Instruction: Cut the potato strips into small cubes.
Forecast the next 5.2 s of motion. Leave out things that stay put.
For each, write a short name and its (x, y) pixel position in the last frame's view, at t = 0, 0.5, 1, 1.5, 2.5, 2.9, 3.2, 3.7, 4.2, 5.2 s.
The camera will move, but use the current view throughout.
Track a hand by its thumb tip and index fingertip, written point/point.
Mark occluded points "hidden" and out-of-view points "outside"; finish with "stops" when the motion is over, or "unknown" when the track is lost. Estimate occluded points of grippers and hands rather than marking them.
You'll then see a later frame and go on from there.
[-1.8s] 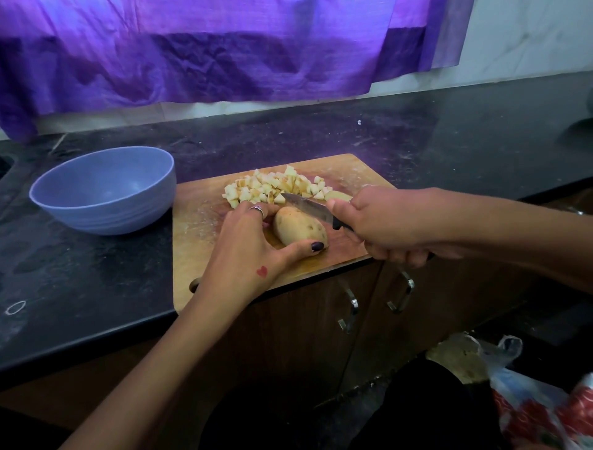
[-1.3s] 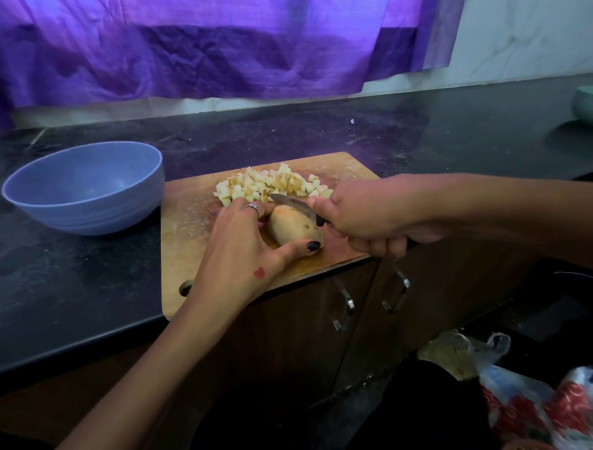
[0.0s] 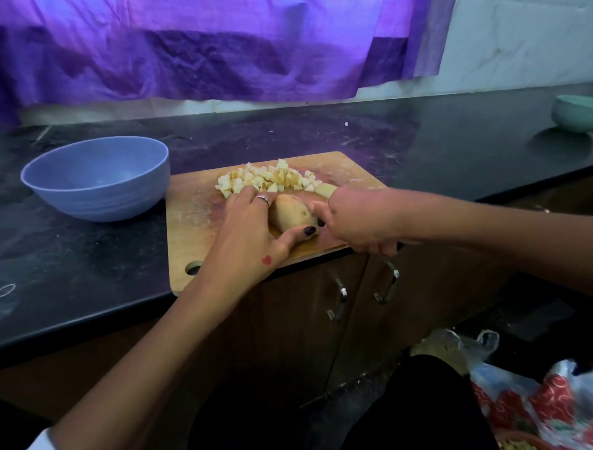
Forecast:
small knife with black handle: (313, 214) (323, 220) (328, 231) (335, 224) (350, 210) (336, 203) (323, 209) (314, 205) (321, 211) (325, 226)
half-moon potato slice: hidden hidden hidden (305, 204) (330, 190) stops
left hand: (311, 224)/(278, 182) (308, 222)/(276, 185) (311, 223)/(277, 184) (311, 222)/(276, 185) (327, 224)/(300, 192) (332, 226)/(283, 191) (330, 223)/(285, 186) (318, 224)/(281, 179) (315, 216)/(284, 193) (314, 220)/(277, 182)
right hand: (323, 222)/(308, 208) (338, 220)/(333, 241) (345, 235)/(318, 248) (343, 229)/(319, 213) (354, 197)/(377, 235) (337, 187)/(352, 228) (324, 193)/(339, 231) (311, 196)/(336, 228) (317, 201)/(347, 226) (332, 225)/(330, 232)

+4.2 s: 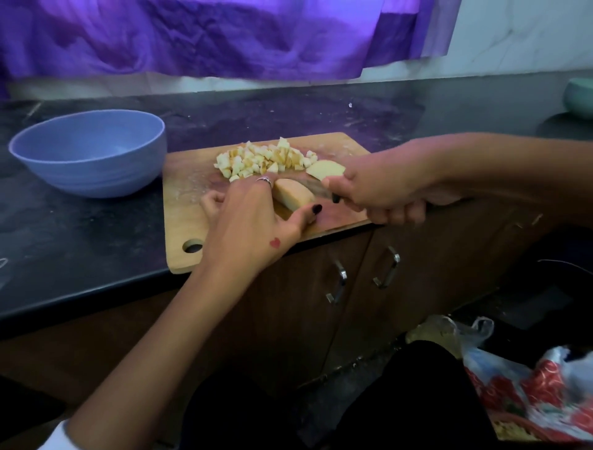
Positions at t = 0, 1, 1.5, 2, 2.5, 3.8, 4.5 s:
small knife with black handle: (323, 190) (327, 206) (350, 187) (323, 186) (305, 181) (327, 205) (333, 177)
thin potato slice: hidden hidden (328, 184) (330, 172) stops
left hand: (317, 196)/(285, 171) (316, 199)/(278, 160) (327, 204)/(280, 162) (327, 198)/(282, 167) (320, 200)/(276, 167) (306, 196)/(269, 163) (309, 199)/(272, 158)
right hand: (319, 180)/(350, 205) (334, 205)/(332, 213) (356, 182)/(377, 213) (324, 176)/(344, 219) (316, 178)/(309, 191) (324, 203)/(362, 234) (339, 176)/(350, 205)

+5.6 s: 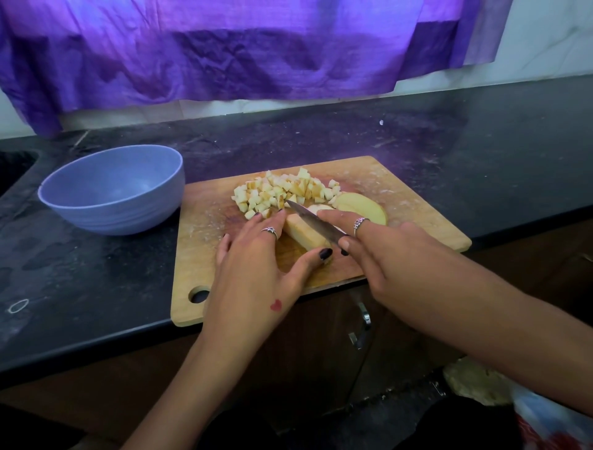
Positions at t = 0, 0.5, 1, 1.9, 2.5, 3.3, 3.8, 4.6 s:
unpeeled potato piece: (307, 236) (306, 235) (308, 235) (307, 236) (304, 239) (311, 239) (312, 236) (318, 240)
left hand: (328, 241)/(287, 194) (328, 242)/(288, 196) (322, 240)/(284, 198) (333, 253)/(304, 198) (334, 263)/(309, 209) (328, 263)/(307, 206) (334, 271)/(312, 207) (329, 245)/(327, 204)
right hand: (334, 250)/(306, 203) (344, 263)/(302, 207) (339, 247)/(323, 222) (337, 235)/(314, 222) (341, 273)/(305, 216) (333, 236)/(362, 251) (342, 250)/(333, 241) (334, 241)/(339, 242)

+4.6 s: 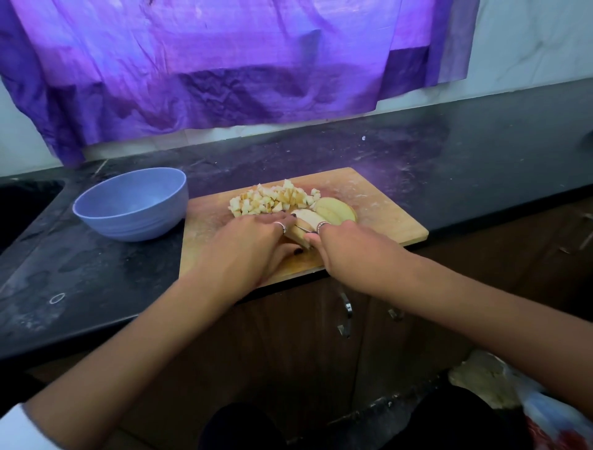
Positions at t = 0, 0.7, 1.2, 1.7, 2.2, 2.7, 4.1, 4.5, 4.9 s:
small knife with black handle: (307, 231) (316, 235) (318, 238) (319, 241) (301, 233) (335, 222) (307, 226) (306, 223) (299, 219)
unpeeled potato piece: (296, 236) (300, 233) (296, 229) (285, 237) (284, 236) (287, 237) (297, 237) stops
thick potato slice: hidden hidden hidden (296, 221) (293, 218) (324, 206) (334, 200) stops
left hand: (304, 238)/(304, 207) (300, 251)/(295, 219) (307, 242)/(300, 204) (297, 245)/(284, 200) (297, 244)/(274, 210) (296, 243)/(277, 220) (300, 238)/(285, 215) stops
right hand: (309, 236)/(317, 238) (321, 236)/(329, 238) (313, 240)/(307, 231) (327, 248)/(341, 256) (308, 230)/(314, 228) (344, 218)/(354, 224) (314, 217)/(300, 216) (311, 212)/(295, 215) (305, 206)/(298, 210)

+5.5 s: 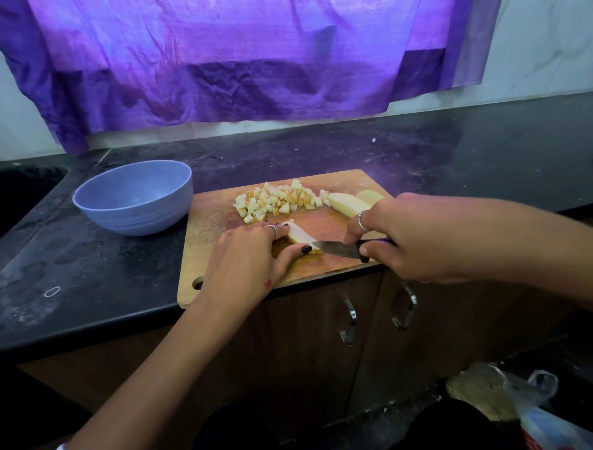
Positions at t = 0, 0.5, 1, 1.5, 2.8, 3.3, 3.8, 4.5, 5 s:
small knife with black handle: (347, 250) (320, 244) (340, 230) (315, 241) (305, 230) (333, 256) (324, 244) (346, 231) (346, 226)
thin potato strip: hidden (314, 234) (316, 213) (314, 220) (314, 220) (314, 220) (314, 220) (331, 216) (313, 216)
thin potato strip: hidden hidden hidden hidden hidden hidden (303, 231) (329, 219) (332, 215)
left hand: (309, 240)/(290, 213) (307, 244)/(292, 220) (307, 243)/(291, 217) (304, 242)/(291, 221) (302, 238)/(290, 236) (304, 239)/(290, 235) (302, 246)/(291, 231) (306, 237)/(299, 228) (300, 239)/(298, 227)
right hand: (353, 242)/(337, 246) (349, 269)/(318, 227) (345, 234)/(330, 216) (318, 240)/(303, 224) (335, 232)/(333, 235) (346, 256)/(370, 268) (327, 247)/(328, 237) (352, 233)/(342, 224) (353, 225)/(346, 222)

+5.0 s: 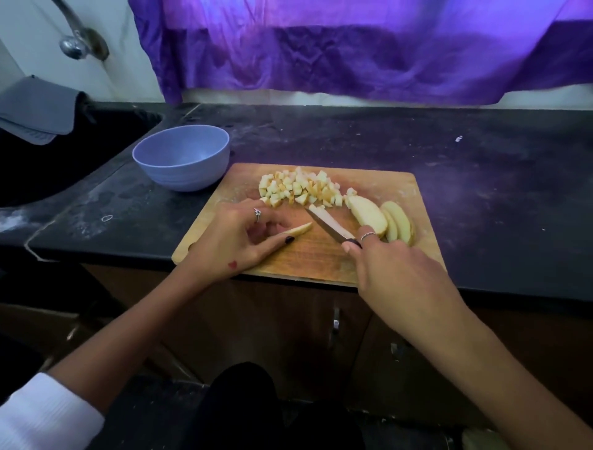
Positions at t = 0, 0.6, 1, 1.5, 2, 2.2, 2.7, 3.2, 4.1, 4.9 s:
small knife with black handle: (341, 238) (314, 234) (311, 235) (305, 229) (300, 234) (298, 239) (303, 243) (294, 240) (288, 242) (279, 246)
unpeeled potato piece: (294, 231) (288, 232) (290, 232) (288, 232) (286, 233) (287, 232) (278, 237) (274, 239) (274, 239) (266, 242)
thin potato strip: (328, 222) (295, 223) stops
left hand: (292, 236)/(295, 224) (285, 237)/(283, 237) (286, 235)/(287, 234) (287, 232)/(285, 232) (287, 233)/(285, 232) (287, 234)/(286, 233) (273, 238)/(271, 236) (273, 239)/(266, 244) (275, 239)/(268, 244) (269, 241)/(268, 247)
right hand: (343, 239)/(348, 233) (322, 234)/(323, 235) (320, 234)/(305, 221) (315, 235)/(298, 204) (309, 237)/(293, 216) (304, 239)/(290, 215) (309, 245)/(297, 217) (303, 242)/(290, 219) (291, 243)/(283, 215) (280, 247)/(274, 215)

